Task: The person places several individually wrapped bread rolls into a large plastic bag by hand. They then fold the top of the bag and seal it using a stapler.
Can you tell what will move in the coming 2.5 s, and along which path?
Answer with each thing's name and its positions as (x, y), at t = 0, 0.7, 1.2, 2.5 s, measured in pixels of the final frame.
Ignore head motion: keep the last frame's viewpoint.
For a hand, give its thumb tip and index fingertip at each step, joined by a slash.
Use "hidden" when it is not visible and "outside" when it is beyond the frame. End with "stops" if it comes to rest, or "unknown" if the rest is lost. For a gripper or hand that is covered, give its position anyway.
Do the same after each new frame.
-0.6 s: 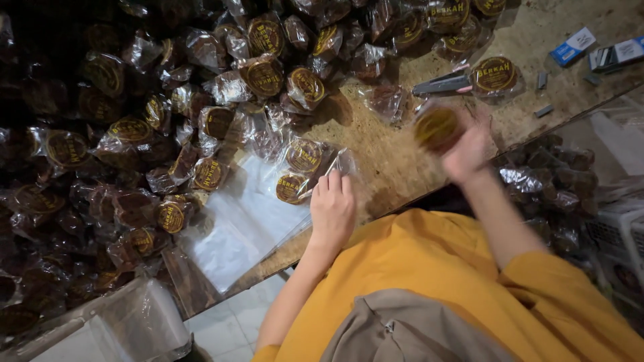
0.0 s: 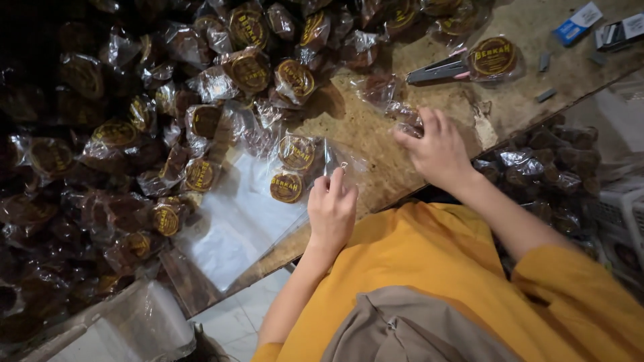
wrapped bread roll with gold label: (409, 125) (330, 186) (334, 164) (331, 162)
large clear plastic bag with rolls: (310, 167) (309, 176) (334, 176) (342, 173)
left hand: (339, 183)/(346, 193) (357, 209)/(357, 179) (399, 235)/(423, 219) (304, 174)/(311, 150)
right hand: (407, 143)/(393, 129) (345, 191)/(342, 169) (333, 169)/(337, 141) (345, 187)/(329, 155)

